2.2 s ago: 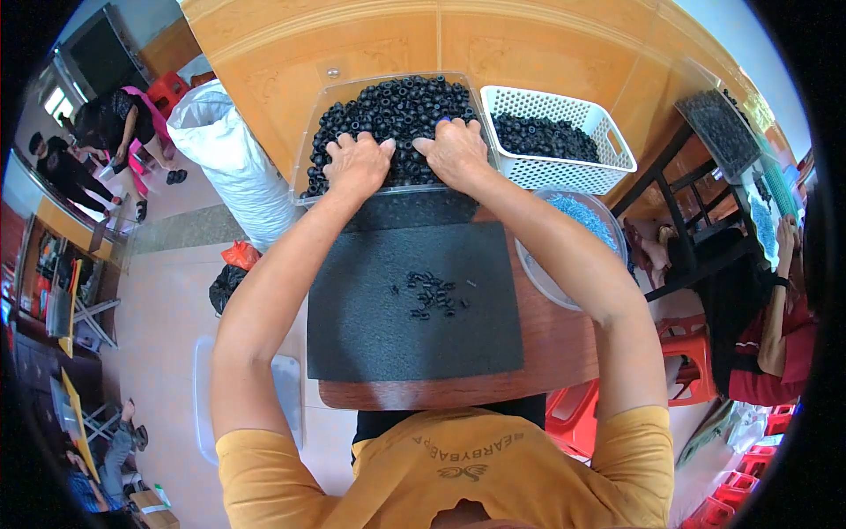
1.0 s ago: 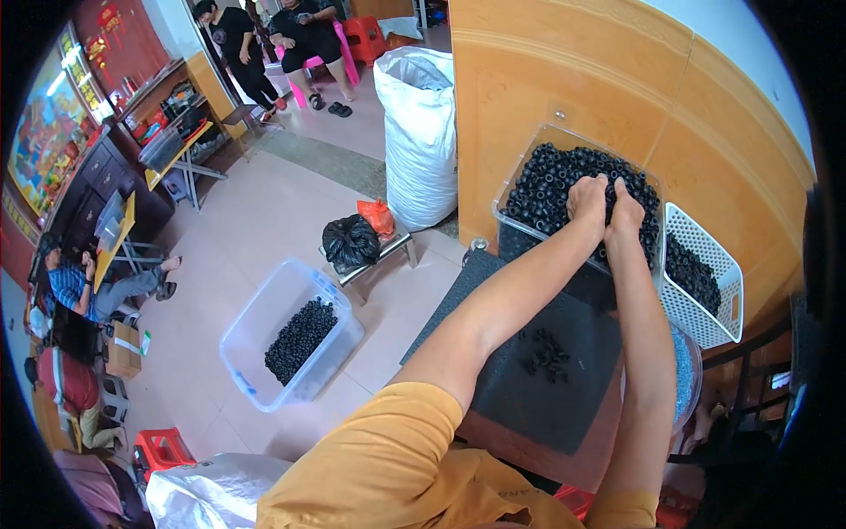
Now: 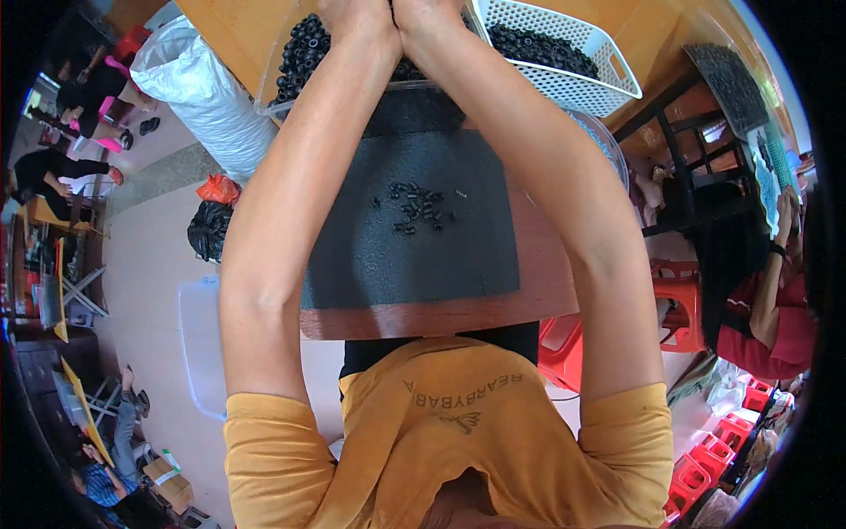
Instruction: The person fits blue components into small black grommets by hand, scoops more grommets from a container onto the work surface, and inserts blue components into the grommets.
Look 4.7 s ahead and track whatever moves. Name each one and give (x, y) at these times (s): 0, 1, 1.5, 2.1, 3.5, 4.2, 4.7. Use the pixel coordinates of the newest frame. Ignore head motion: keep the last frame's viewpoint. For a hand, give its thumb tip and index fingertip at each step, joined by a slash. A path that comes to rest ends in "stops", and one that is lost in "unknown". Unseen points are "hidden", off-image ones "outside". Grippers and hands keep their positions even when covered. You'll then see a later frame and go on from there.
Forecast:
handful of black grommets: (393, 11) (381, 173) (383, 178) (396, 190) stops
left hand: outside (371, 142)/(378, 146) (387, 157)/(384, 155) (375, 158)/(391, 163) (356, 157)/(360, 151) (356, 149)/(371, 147) (342, 201)/(339, 189)
right hand: outside (391, 138)/(393, 159) (400, 140)/(403, 161) (408, 142)/(414, 168) (417, 141)/(408, 143) (433, 138)/(427, 147) (469, 194)/(474, 187)

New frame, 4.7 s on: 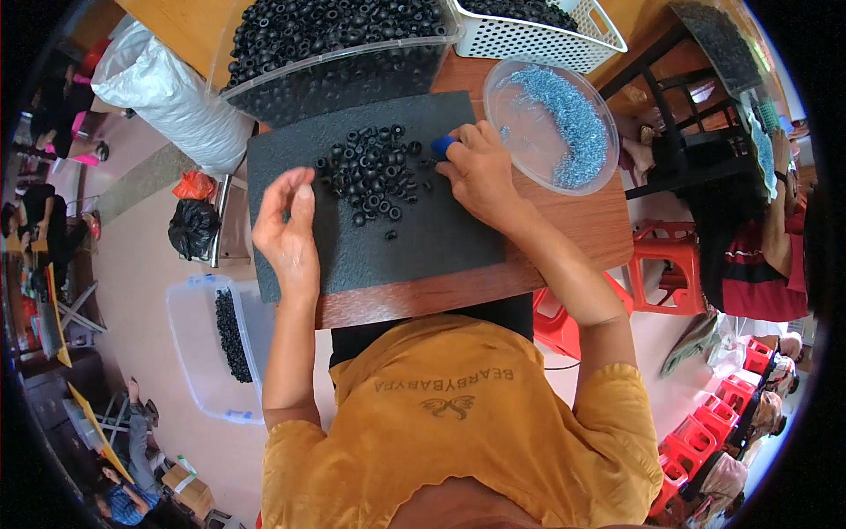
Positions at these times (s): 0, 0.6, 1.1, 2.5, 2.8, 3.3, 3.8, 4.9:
small black grommet: hidden hidden (396, 226) (374, 268) (386, 240) (400, 228) (397, 225) (416, 237)
left hand: (306, 186)/(303, 173) (361, 225)/(353, 210) (391, 227)/(390, 211) (369, 270)/(370, 254) (385, 243)/(387, 230) (398, 232)/(397, 216) (394, 226)/(396, 214) (422, 245)/(418, 222)
right hand: (447, 164)/(451, 157) (449, 165)/(458, 163) (425, 235)/(429, 224) (409, 254)/(408, 242) (415, 253)/(421, 238) (421, 253)/(431, 237) (417, 246)/(431, 232) (435, 238)/(444, 232)

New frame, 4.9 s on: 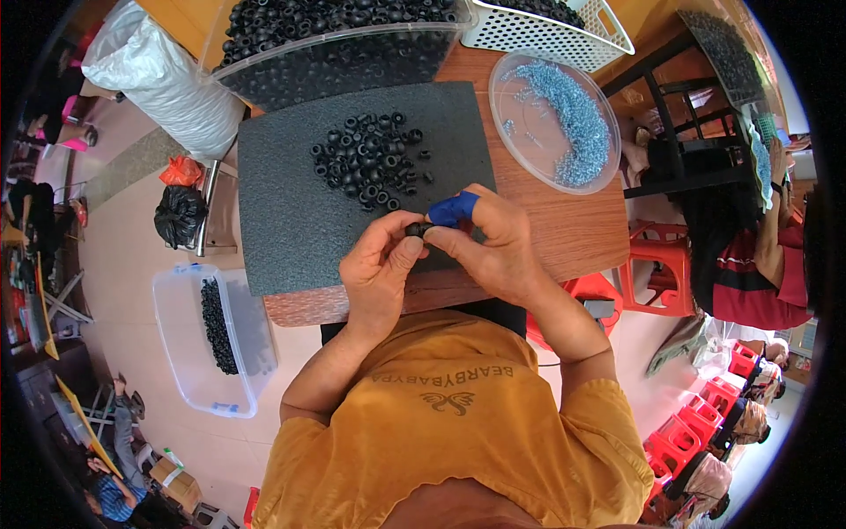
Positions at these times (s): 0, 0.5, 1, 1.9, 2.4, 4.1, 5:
small black grommet: (415, 231) (415, 233) (416, 232) (434, 236) (437, 232) hidden hidden
left hand: (421, 240)/(416, 215) (422, 240)/(417, 218) (420, 238)/(419, 219) (426, 234)/(431, 231) (423, 226)/(427, 219) (323, 176)/(316, 158) (377, 224)/(380, 208)
right hand: (436, 233)/(446, 227) (435, 235)/(445, 232) (436, 233)/(443, 228) (446, 247)/(453, 238) (430, 251)/(449, 236) outside (447, 190)/(449, 185)

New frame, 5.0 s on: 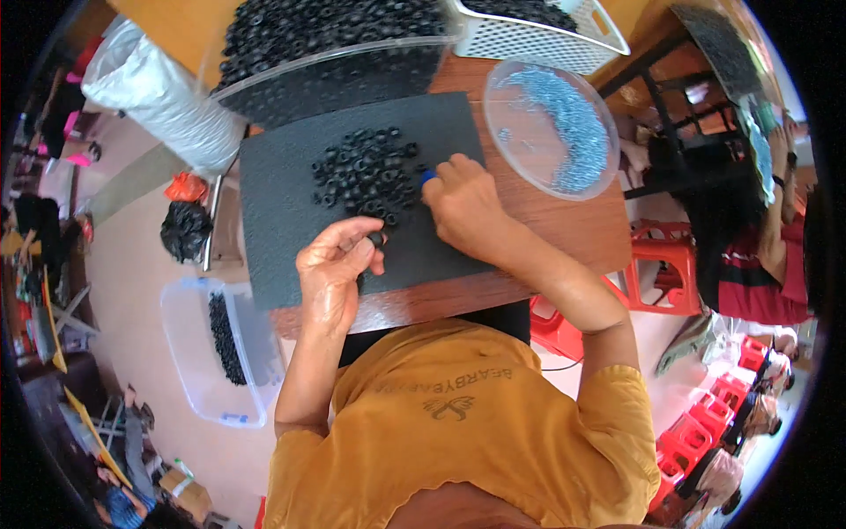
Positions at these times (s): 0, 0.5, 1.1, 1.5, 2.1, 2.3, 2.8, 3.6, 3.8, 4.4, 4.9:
small black grommet: (375, 238) (408, 247) (415, 238) (420, 240) (416, 240) (420, 241) (426, 244) (417, 249) (414, 245) (413, 234) (412, 238)
tiny blue metal spring: hidden hidden hidden (462, 209) (441, 243) (436, 240) (429, 244) (420, 250) (417, 247) hidden hidden
small black plastic plunger: (427, 196) (427, 196) (427, 196) (427, 196) (427, 196) (427, 196) (427, 196) hidden hidden (418, 241) (420, 246)
left hand: (372, 240)/(374, 225) (405, 246)/(409, 234) (405, 235)/(416, 223) (412, 234)/(423, 222) (408, 237)/(423, 230) (412, 236)/(425, 228) (421, 243)/(426, 231) (408, 247)/(418, 237) (405, 244)/(416, 236) (405, 234)/(409, 223) (400, 239)/(408, 225)
right hand: (441, 203)/(442, 198) (531, 150)/(539, 146) (524, 144)/(542, 147) (471, 218)/(483, 205) (452, 250)/(459, 240) (447, 251)/(454, 245) (440, 255)/(451, 250) (438, 210)/(443, 206) (439, 211)/(441, 205) (426, 257)/(429, 245) (435, 253)/(439, 240)

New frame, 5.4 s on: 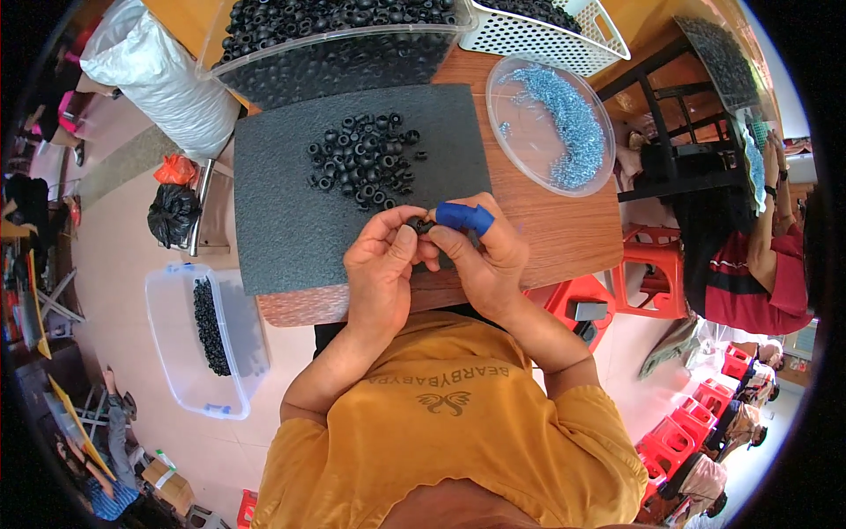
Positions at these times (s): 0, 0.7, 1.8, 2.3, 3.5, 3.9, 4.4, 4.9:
small black grommet: (418, 225) (421, 228) (420, 230) (417, 229) (427, 239) (426, 233) (431, 239) (427, 242)
left hand: (408, 227)/(420, 210) (414, 231)/(424, 213) (419, 233)/(426, 219) (417, 233)/(422, 218) (418, 239)/(424, 230) (418, 234)/(425, 231) (417, 229)/(427, 228) (419, 240)/(433, 239)
right hand: (438, 233)/(443, 218) (443, 223)/(443, 218) (438, 230)/(440, 221) (436, 232)/(442, 220) (443, 240)/(445, 230) (434, 255)/(450, 225) (432, 255)/(445, 230) (435, 257)/(444, 238)

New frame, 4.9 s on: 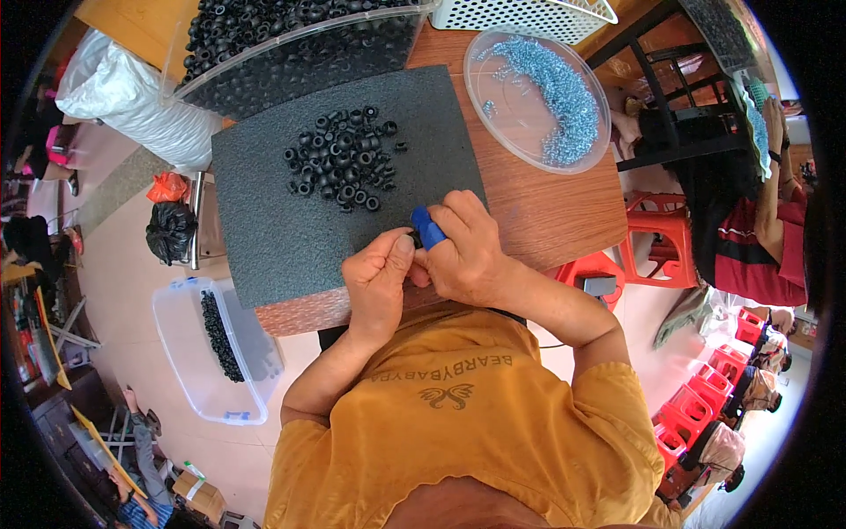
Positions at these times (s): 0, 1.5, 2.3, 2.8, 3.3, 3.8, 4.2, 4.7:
small black grommet: hidden hidden (412, 216) (440, 228) (443, 228) (434, 223) stops
tiny blue metal spring: hidden hidden hidden hidden hidden (495, 123) (441, 224) hidden
left hand: (406, 238)/(422, 234) (356, 196)/(351, 186) (397, 212)/(397, 196) (436, 226)/(437, 213) (439, 225)/(439, 215) (429, 220)/(433, 212) (430, 225)/(432, 210) (424, 231)/(427, 214)
right hand: (426, 254)/(432, 234) outside (432, 218)/(437, 211) (454, 220)/(461, 209) (499, 116)/(511, 114) (503, 124)/(523, 127) (453, 236)/(470, 227) (440, 228)/(457, 229)

